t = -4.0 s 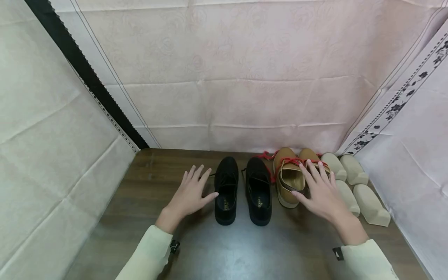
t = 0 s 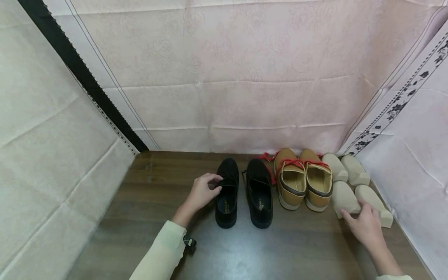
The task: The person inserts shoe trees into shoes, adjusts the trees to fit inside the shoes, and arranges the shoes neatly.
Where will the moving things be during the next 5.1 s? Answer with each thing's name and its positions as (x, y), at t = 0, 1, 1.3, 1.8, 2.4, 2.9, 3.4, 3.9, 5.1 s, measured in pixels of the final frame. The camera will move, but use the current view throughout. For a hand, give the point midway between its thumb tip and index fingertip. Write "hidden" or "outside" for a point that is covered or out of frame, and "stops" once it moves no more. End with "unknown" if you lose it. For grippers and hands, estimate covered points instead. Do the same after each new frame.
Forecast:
beige foam shoe tree: (344, 198) (345, 199) (345, 200) (347, 200) (352, 192) (353, 185) (348, 180) (337, 176) (302, 174)
right hand: (351, 204) (352, 207) (353, 207) (356, 206) (363, 200) (364, 193) (358, 188) (348, 183) (315, 181)

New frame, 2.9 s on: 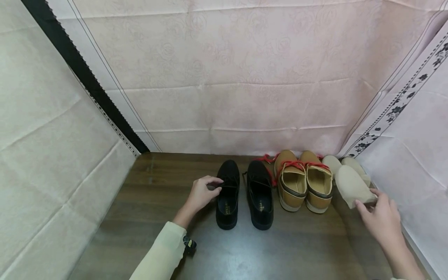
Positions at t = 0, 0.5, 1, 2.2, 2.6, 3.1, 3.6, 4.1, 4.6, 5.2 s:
beige foam shoe tree: (353, 186) (348, 180) (337, 177) (303, 175) (292, 178) (280, 184) (269, 189) (260, 195) (250, 200) (243, 203)
right hand: (364, 195) (359, 190) (348, 184) (315, 182) (303, 183) (292, 187) (283, 193) (273, 195) (261, 198) (253, 200)

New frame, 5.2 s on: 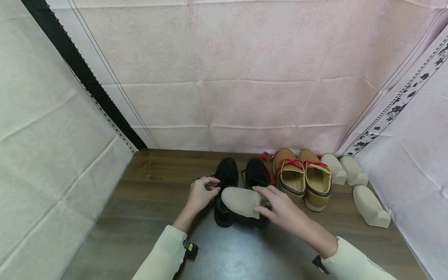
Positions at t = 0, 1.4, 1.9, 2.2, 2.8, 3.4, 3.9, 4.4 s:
beige foam shoe tree: (242, 201) (232, 198) (231, 197) stops
right hand: (252, 198) (239, 193) (236, 192) (234, 192) (232, 191) (229, 190) stops

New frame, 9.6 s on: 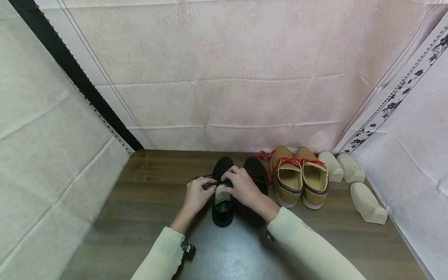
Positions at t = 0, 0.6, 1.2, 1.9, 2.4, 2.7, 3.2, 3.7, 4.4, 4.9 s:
left hand: (214, 184) (215, 184) (215, 184) (215, 184) (215, 184) (215, 184) (214, 184) (213, 184) (224, 179) (239, 177)
right hand: (220, 186) (220, 186) (220, 185) (221, 183) (220, 182) (220, 183) (221, 181) (233, 179) (257, 180) (276, 183)

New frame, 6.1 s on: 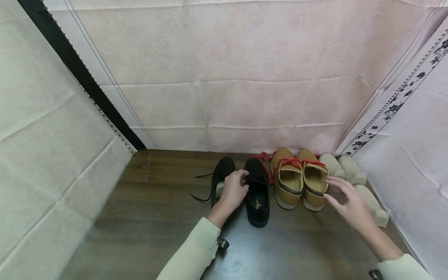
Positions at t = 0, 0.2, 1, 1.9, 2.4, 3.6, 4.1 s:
right hand: (323, 189) (330, 191) (353, 194) (370, 207) (373, 210) (373, 212) (370, 208)

